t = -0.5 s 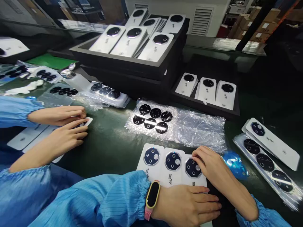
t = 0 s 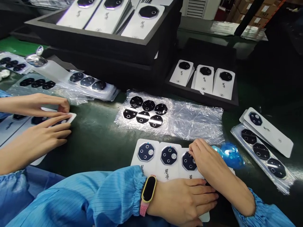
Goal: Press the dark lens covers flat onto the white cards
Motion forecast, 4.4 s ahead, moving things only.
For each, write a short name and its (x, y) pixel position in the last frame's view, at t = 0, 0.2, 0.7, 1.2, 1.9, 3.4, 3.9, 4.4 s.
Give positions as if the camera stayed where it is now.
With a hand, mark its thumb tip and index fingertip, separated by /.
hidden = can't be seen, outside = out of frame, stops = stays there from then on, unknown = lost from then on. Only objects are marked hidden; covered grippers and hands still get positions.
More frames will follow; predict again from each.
blue protective film: (190, 161) (190, 161) (189, 161) (188, 171) (227, 155) hidden hidden hidden
left hand: outside/(215, 203) outside/(215, 203) (204, 222)/(215, 202) (205, 226)/(208, 203) outside/(215, 202) unknown
right hand: (193, 147)/(190, 154) (196, 147)/(190, 154) (198, 150)/(190, 153) (201, 173)/(194, 179) (233, 149)/(231, 153) (171, 142)/(169, 150) (172, 152)/(168, 160) (191, 174)/(190, 187)

